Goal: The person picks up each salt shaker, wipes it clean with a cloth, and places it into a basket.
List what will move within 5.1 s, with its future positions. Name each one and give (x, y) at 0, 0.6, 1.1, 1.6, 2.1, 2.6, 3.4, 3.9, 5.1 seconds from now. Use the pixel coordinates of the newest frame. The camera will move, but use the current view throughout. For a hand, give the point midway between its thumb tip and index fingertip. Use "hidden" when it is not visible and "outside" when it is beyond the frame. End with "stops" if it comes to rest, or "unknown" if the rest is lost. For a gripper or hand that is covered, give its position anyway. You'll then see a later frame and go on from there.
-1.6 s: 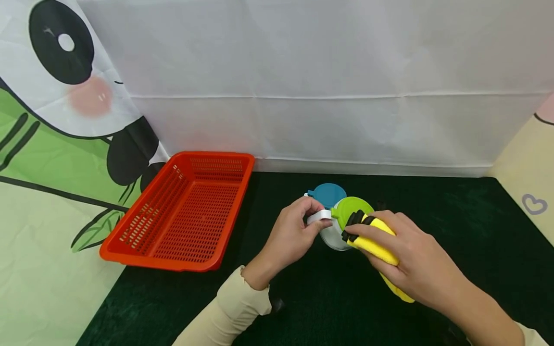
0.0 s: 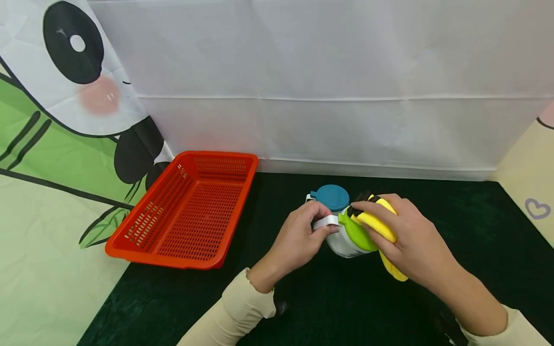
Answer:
green-lidded salt shaker: (351, 235) (350, 234) (347, 220) (359, 236) (343, 219) (350, 228) (355, 223) (344, 217) (355, 208)
yellow cloth: (381, 233) (381, 231) (384, 237) (396, 233) (369, 229) (377, 225) (388, 231) (377, 235) (383, 221)
left hand: (327, 225) (326, 223) (319, 216) (331, 233) (323, 221) (329, 227) (326, 227) (319, 220) (323, 215)
right hand: (350, 220) (348, 215) (358, 219) (359, 200) (347, 226) (349, 208) (361, 201) (353, 222) (381, 185)

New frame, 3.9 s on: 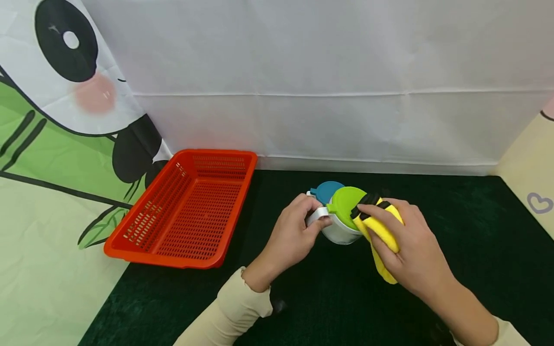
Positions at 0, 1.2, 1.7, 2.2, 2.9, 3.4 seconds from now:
green-lidded salt shaker: (345, 215) (356, 206) (342, 188) (282, 149) (229, 150) (224, 159)
yellow cloth: (378, 234) (385, 219) (366, 240) (373, 250) (382, 252) (389, 255)
left hand: (320, 219) (324, 213) (307, 196) (251, 160) (200, 147) (200, 154)
right hand: (354, 220) (382, 183) (359, 205) (364, 214) (373, 217) (380, 219)

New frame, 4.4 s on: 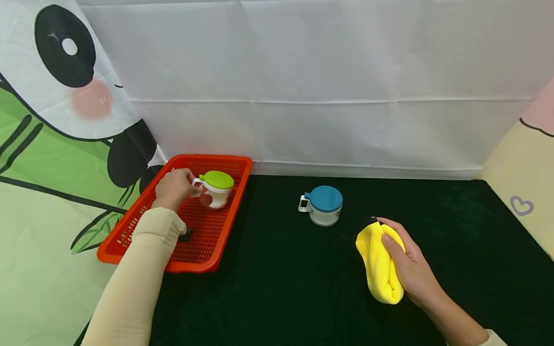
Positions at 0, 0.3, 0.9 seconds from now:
left hand: (192, 189) (188, 200) (205, 174)

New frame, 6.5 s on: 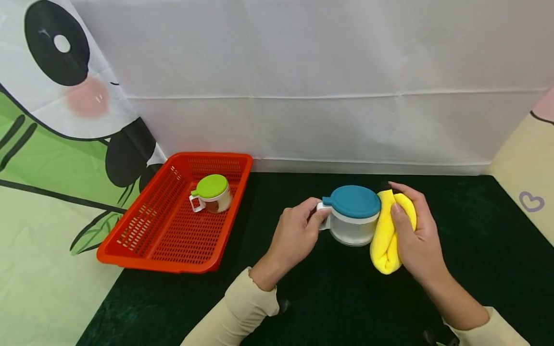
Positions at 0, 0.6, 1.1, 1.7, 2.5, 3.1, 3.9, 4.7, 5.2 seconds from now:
blue-lidded salt shaker: (353, 215) (352, 213) (350, 208) (350, 209) (348, 204) (349, 209) (343, 210) (346, 204) (344, 203)
yellow cloth: (389, 231) (382, 229) (378, 234) (378, 230) (363, 236) (355, 244) (373, 215) (354, 234) (353, 231)
right hand: (381, 198) (378, 202) (371, 210) (367, 210) (340, 238) (335, 249) (345, 224) (333, 241) (332, 237)

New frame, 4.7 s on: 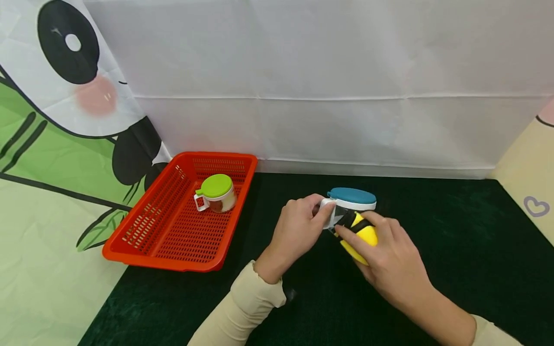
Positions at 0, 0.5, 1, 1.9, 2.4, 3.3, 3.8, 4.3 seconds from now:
yellow cloth: (358, 235) (357, 233) (355, 241) (392, 223) (388, 218) (363, 229) (366, 212) (380, 214)
left hand: (325, 206) (324, 206) (324, 208) (330, 203) (336, 207) (326, 199) stops
right hand: (338, 242) (337, 238) (335, 245) (387, 189) (377, 194) (340, 227) (342, 212) (357, 205)

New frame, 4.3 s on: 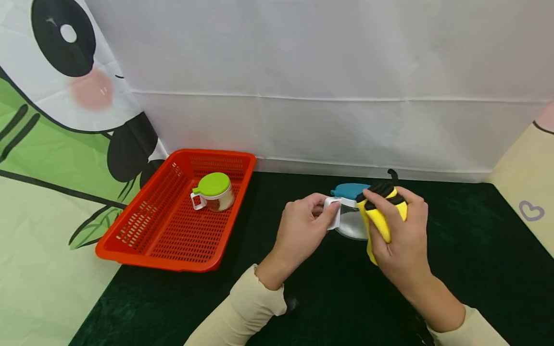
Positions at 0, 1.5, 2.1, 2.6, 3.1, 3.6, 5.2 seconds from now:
blue-lidded salt shaker: (351, 210) (368, 240) (372, 248) (373, 251) (374, 259) (378, 276) (377, 278)
yellow cloth: (381, 217) (402, 257) (415, 252) (416, 255) (420, 251) (425, 260) (410, 256)
left hand: (328, 204) (330, 236) (333, 242) (333, 243) (337, 246) (339, 257) (335, 254)
right hand: (358, 207) (374, 209) (380, 208) (377, 213) (375, 217) (371, 233) (361, 229)

